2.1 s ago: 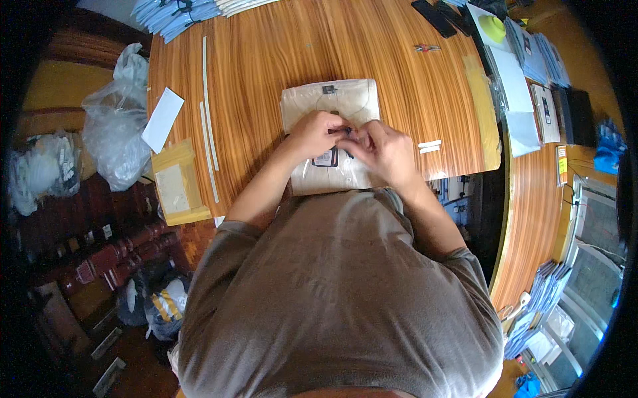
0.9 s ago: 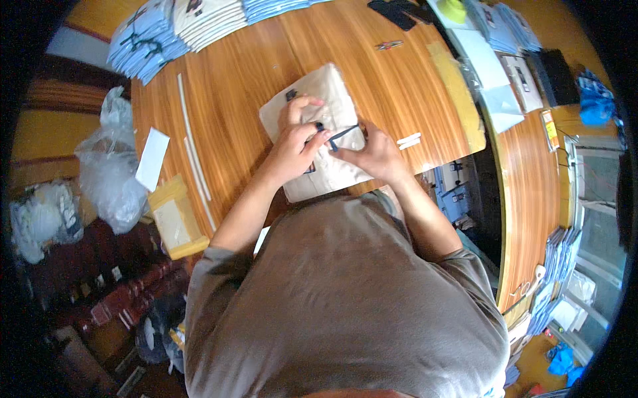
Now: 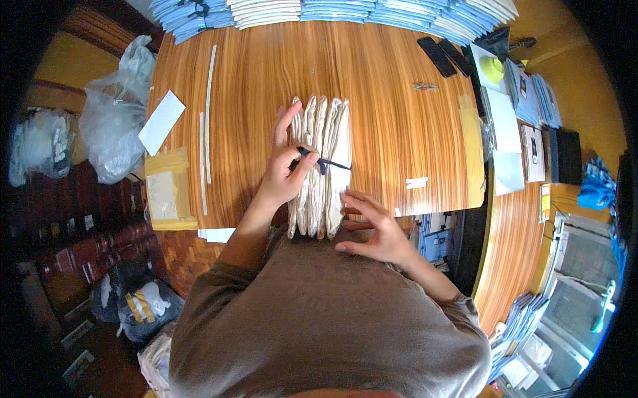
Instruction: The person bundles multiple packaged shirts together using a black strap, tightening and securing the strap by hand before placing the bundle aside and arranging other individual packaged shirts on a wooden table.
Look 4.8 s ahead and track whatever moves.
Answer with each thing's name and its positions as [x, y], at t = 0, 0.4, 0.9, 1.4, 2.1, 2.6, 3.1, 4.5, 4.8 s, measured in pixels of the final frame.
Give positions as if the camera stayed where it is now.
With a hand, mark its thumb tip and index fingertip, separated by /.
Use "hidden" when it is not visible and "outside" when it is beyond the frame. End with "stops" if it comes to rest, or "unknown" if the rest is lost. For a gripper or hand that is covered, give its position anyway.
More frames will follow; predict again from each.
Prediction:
bundle of packaged cream shirts: [320, 167] [318, 159] [325, 157] [332, 159] [347, 157] stops
black strap: [322, 162] [323, 158] [328, 153] [335, 154] [347, 158] [339, 156] [339, 151] [354, 154] [356, 159]
left hand: [317, 154]/[315, 158] [315, 153]/[312, 159] [326, 147]/[326, 154] [299, 124]/[294, 128] [305, 122]/[312, 143] [337, 156]/[335, 141] [312, 133]/[317, 131] [345, 149]/[348, 152] [348, 144]/[353, 150]
right hand: [341, 246]/[342, 202] [337, 85]/[315, 91] [325, 171]/[346, 161] [374, 181]/[381, 175] [377, 140]/[367, 156] [336, 163]/[341, 149] [334, 159]/[338, 151] [364, 174]/[374, 177] [370, 182]/[381, 184]

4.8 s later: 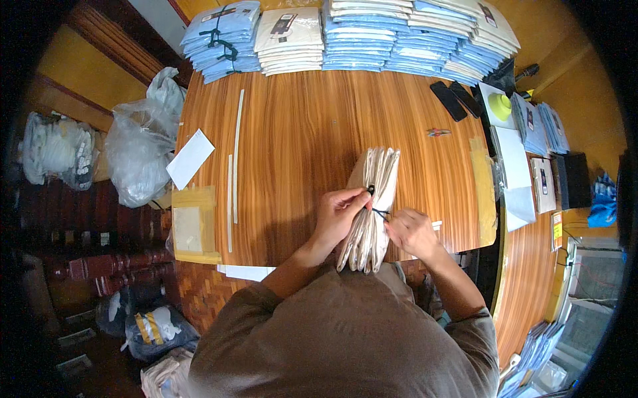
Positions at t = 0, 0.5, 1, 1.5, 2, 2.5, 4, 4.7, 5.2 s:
bundle of packaged cream shirts: [368, 210] [375, 217] [378, 213] [381, 211] [383, 210] [383, 209] [394, 210] [323, 207] [326, 213]
black strap: [375, 208] [383, 220] [392, 219] [395, 219] [390, 222] [396, 212] [402, 209] [325, 202] [330, 208]
left hand: [368, 196]/[372, 200] [382, 229]/[372, 221] [381, 219]/[377, 217] [391, 219]/[392, 218] [383, 220]/[386, 216] [382, 208]/[389, 196] [357, 210]/[358, 176] [281, 216]/[281, 208] [292, 212]/[275, 196]
right hand: [387, 229]/[397, 230] [403, 226]/[409, 225] [399, 227]/[406, 225] [402, 214]/[391, 207] [395, 213]/[391, 213] [398, 209]/[397, 207] [394, 241]/[412, 206] [354, 214]/[373, 195] [367, 194]/[376, 174]

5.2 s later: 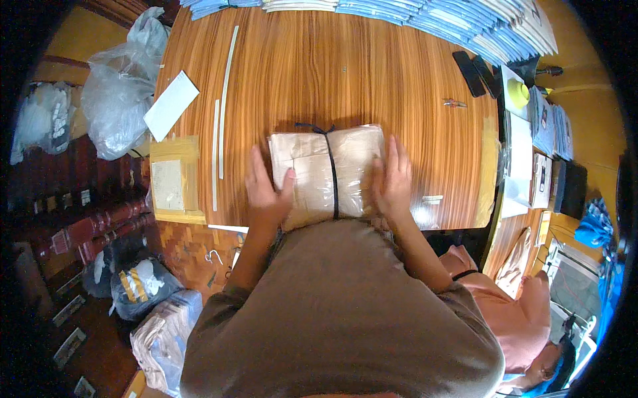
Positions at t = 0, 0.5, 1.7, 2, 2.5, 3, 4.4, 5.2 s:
bundle of packaged cream shirts: [328, 174] [327, 172] [328, 177] [327, 176] [326, 176] [332, 167] [328, 179] [300, 247]
black strap: [333, 169] [328, 170] [331, 173] [330, 173] [329, 173] [342, 161] [336, 150] [326, 202]
left hand: [288, 170]/[270, 149] [326, 190]/[316, 159] [311, 180]/[307, 150] [319, 181]/[314, 151] [319, 180]/[311, 148] [251, 162]/[276, 146] [324, 195]/[333, 168] [292, 244]/[269, 226]
right hand: [377, 160]/[389, 139] [333, 175]/[338, 147] unknown

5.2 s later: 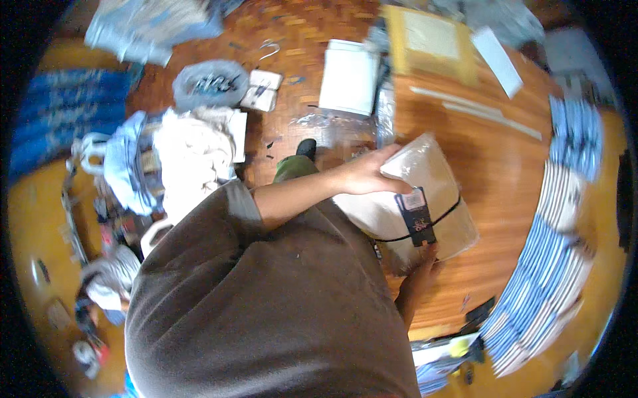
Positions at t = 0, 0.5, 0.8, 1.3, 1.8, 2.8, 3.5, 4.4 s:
bundle of packaged cream shirts: [409, 204] [270, 130] [285, 119] [287, 99] [279, 62] hidden hidden hidden
black strap: [435, 221] [291, 135] [298, 124] [292, 95] hidden hidden hidden hidden
packaged cream shirt: hidden hidden hidden hidden hidden [577, 203] [462, 102] [442, 113]
packaged cream shirt: hidden hidden hidden hidden hidden hidden [584, 211] [551, 206]
left hand: [408, 192]/[404, 155] [266, 144]/[266, 149] [281, 134]/[287, 140] [286, 116]/[286, 118] [271, 151]/[274, 151] [435, 119]/[444, 94] [462, 136]/[482, 108] [392, 133]/[424, 122]
right hand: [437, 245]/[434, 242] [303, 127]/[311, 124] [302, 113]/[311, 110] [292, 88]/[297, 80] [292, 159]/[297, 148] [559, 206]/[572, 210] [526, 178]/[526, 173] [512, 230]/[521, 231]

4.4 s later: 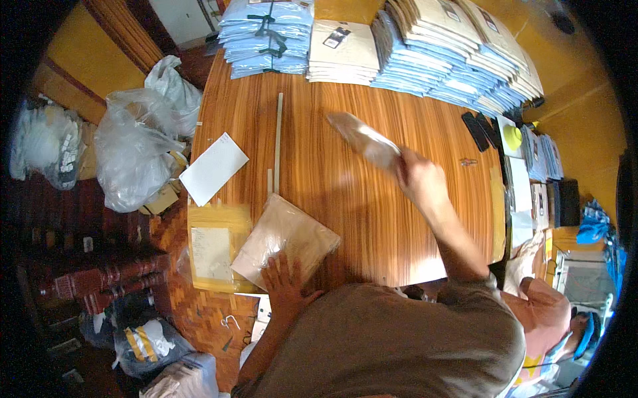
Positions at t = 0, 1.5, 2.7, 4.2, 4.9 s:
packaged cream shirt: [285, 244] [262, 234] [255, 235] stops
packaged cream shirt: [364, 141] [333, 215] [314, 223] [330, 236] [330, 236]
packaged cream shirt: [342, 44] [344, 41] [385, 202] [388, 215] [388, 215]
packaged cream shirt: hidden hidden [341, 48] [436, 192] [441, 195]
packaged cream shirt: hidden hidden hidden [321, 52] [317, 207]
left hand: [311, 287]/[297, 261] [329, 254]/[314, 231] [371, 261]/[360, 227] [324, 65]/[320, 70] [296, 229]/[281, 213]
right hand: [395, 165]/[394, 148] [352, 76]/[346, 51] [352, 80]/[348, 55] [434, 224]/[436, 206] [431, 218]/[442, 194]

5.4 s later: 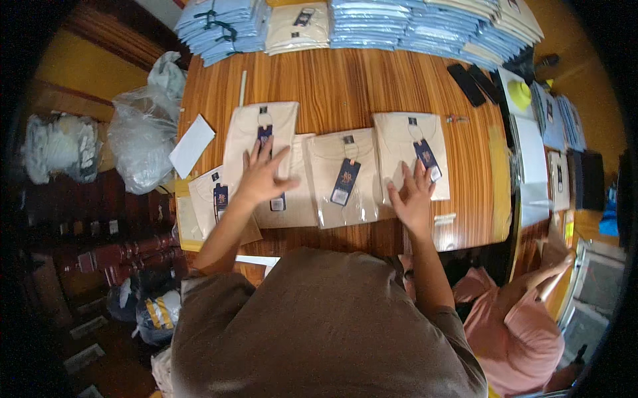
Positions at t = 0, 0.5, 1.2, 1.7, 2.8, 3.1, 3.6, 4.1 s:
packaged cream shirt: [347, 177] [347, 177] [347, 177] [347, 174] [351, 152] stops
packaged cream shirt: [413, 156] [416, 165] [418, 145] stops
packaged cream shirt: [261, 144] [267, 110] [266, 121] stops
loose cream shirt: [546, 243] [546, 243] [546, 243] [546, 243] [430, 194] [435, 193] [462, 176] [317, 272]
left hand: [293, 179]/[280, 140] [290, 172]/[280, 140] [259, 247]/[256, 226] [277, 243]/[272, 219] [399, 237]/[388, 240] [391, 237]/[388, 233] [417, 219]/[419, 204] [175, 328]/[180, 321]
right hand: [391, 185]/[408, 162] [388, 202]/[408, 179] [288, 242]/[284, 210] [335, 219]/[346, 193] [452, 230]/[456, 223] [490, 220]/[499, 216] [527, 212]/[527, 215] [484, 354]/[486, 343]

